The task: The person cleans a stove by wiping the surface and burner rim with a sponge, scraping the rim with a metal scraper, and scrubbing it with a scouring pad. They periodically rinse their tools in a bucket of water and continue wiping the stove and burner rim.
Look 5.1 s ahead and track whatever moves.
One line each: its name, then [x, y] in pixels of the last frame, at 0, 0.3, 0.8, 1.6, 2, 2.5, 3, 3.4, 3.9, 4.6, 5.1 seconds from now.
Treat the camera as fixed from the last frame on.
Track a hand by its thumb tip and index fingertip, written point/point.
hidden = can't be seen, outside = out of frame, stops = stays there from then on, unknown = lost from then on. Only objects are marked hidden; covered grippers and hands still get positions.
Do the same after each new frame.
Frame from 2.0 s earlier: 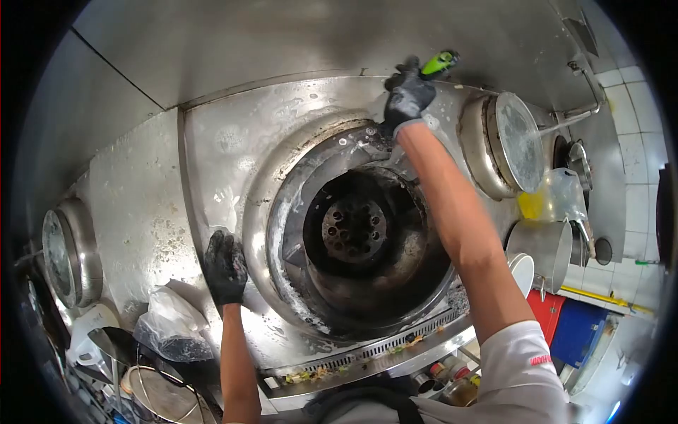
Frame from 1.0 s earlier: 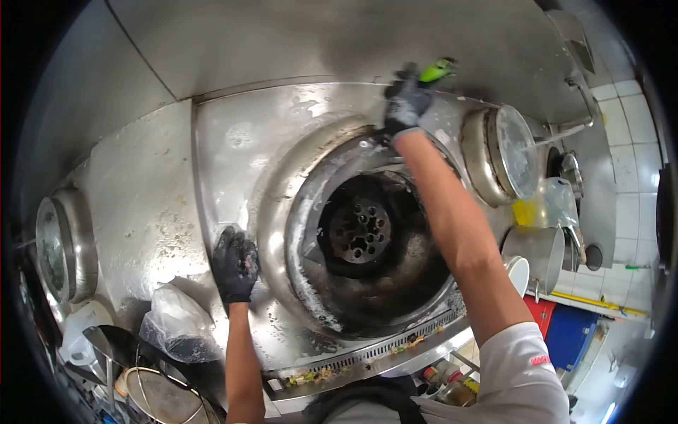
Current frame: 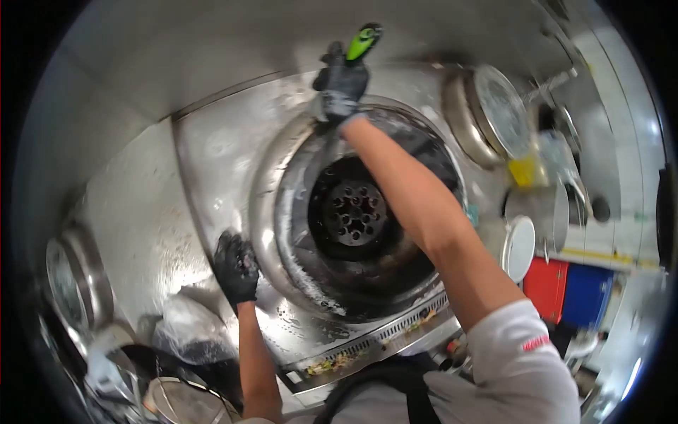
metal scraper with green and black handle: [352, 56] [359, 47] [355, 51] [293, 97] [274, 102] [269, 121] [236, 175] [223, 245] [242, 266] [451, 343] [534, 248]
left hand: [244, 252]/[236, 239] [245, 251]/[235, 239] [242, 256]/[233, 238] [289, 341]/[266, 332] [297, 341]/[275, 332] [295, 342]/[271, 332] [293, 343]/[273, 333] [291, 344]/[268, 335] [289, 346]/[265, 340] [293, 346]/[274, 341] [358, 337]/[346, 328]
right hand: [346, 42]/[341, 50] [346, 39]/[343, 48] [330, 43]/[329, 51] [263, 84]/[262, 95] [247, 96]/[252, 103] [239, 113]/[243, 122] [211, 175]/[216, 182] [217, 260]/[223, 265] [231, 277]/[230, 272] [428, 338]/[432, 327] [524, 251]/[530, 234]

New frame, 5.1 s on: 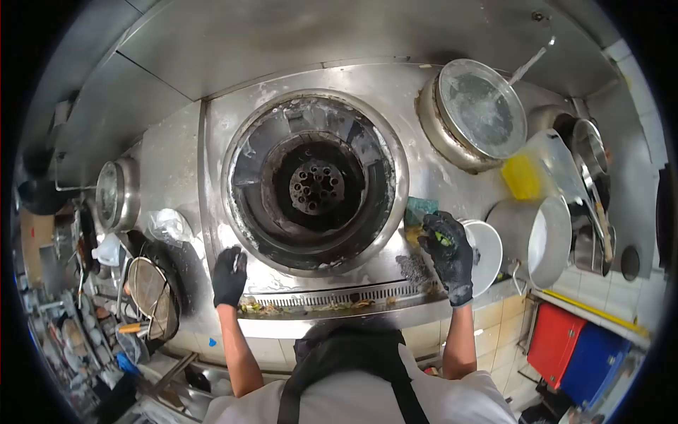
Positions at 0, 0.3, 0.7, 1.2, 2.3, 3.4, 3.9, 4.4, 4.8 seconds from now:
metal scraper with green and black handle: [442, 240] [444, 199] [414, 142] [403, 115] [378, 105] [422, 185] [429, 188] [419, 158] [404, 121]
left hand: [245, 258]/[241, 249] [395, 196]/[410, 167] [426, 164]/[433, 150] [406, 117]/[407, 111] [373, 119]/[383, 115] [423, 195]/[426, 183] [424, 186]/[425, 171] [422, 167]/[417, 150] [418, 139]/[419, 125]
right hand: [425, 238]/[434, 219] [431, 203]/[432, 182] [437, 162]/[438, 152] [410, 119]/[407, 110] [396, 103]/[393, 91] [430, 199]/[431, 182] [430, 188]/[432, 176] [428, 173]/[428, 162] [422, 136]/[418, 129]

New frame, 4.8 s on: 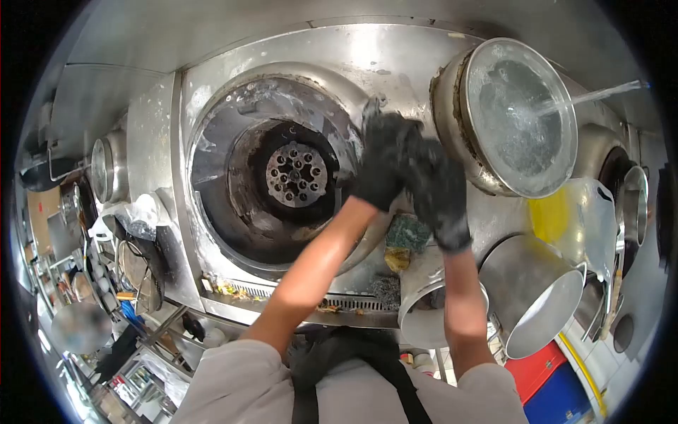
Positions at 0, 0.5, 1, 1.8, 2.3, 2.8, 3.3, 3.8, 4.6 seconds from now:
metal scraper with green and black handle: [392, 132] [370, 103] [355, 96] [352, 89] [321, 73] [332, 71] [337, 73] [315, 60] [259, 54]
left hand: [411, 158]/[418, 137] [398, 120]/[399, 103] [392, 116]/[394, 98] [392, 103]/[384, 76] [364, 79]/[358, 61] [362, 70]/[365, 53] [367, 78]/[368, 57] [355, 61]/[350, 50] [300, 55]/[288, 38]
right hand: [410, 170]/[408, 154] [394, 134]/[386, 115] [367, 116]/[356, 105] [361, 96]/[353, 96] [326, 77]/[320, 78] [351, 59]/[337, 61] [359, 72]/[343, 65] [316, 56]/[314, 63] [230, 67]/[234, 64]

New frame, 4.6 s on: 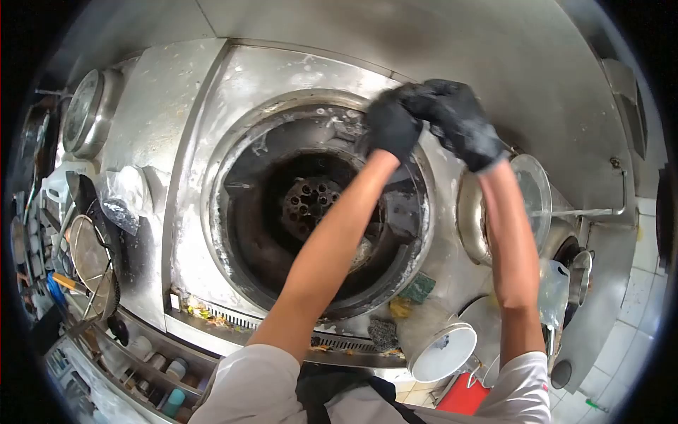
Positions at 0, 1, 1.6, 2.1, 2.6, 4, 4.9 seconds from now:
metal scraper with green and black handle: [405, 100] [449, 147] [443, 138] [438, 125] [432, 126] [467, 281] [284, 375]
left hand: [417, 116]/[413, 94] [453, 155]/[453, 142] [452, 152]/[456, 138] [452, 142]/[451, 127] [451, 140]/[446, 127] [469, 284]/[476, 273] [287, 376]/[289, 374]
right hand: [413, 107]/[407, 103] [477, 173]/[462, 151] [475, 164]/[462, 147] [455, 138]/[454, 140] [462, 137]/[464, 152] [488, 289]/[486, 278] [510, 208]/[516, 204]

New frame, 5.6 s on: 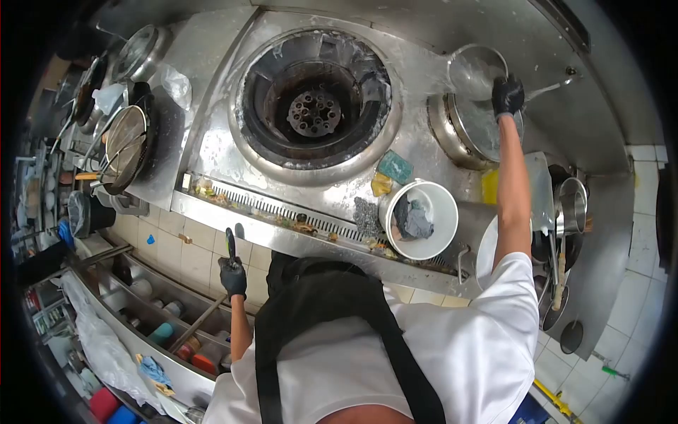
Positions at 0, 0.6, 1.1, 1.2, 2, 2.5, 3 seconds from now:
metal scraper with green and black handle: [232, 254] [221, 298] [225, 296] [221, 287] [184, 191] [196, 225] [326, 185]
steel water scoop: [478, 73] [499, 91] [481, 100] [486, 98] outside [484, 56] [509, 121]
left hand: [238, 258]/[233, 261] [228, 302]/[222, 302] [226, 297]/[220, 298] [218, 287]/[213, 289] [187, 200]/[183, 200] [195, 231]/[192, 225] [335, 199]/[327, 190]
right hand: [497, 78]/[505, 76] [511, 95]/[516, 97] [493, 115]/[497, 119] [504, 113]/[509, 118] outside [497, 69]/[498, 71] [442, 197]/[447, 191]

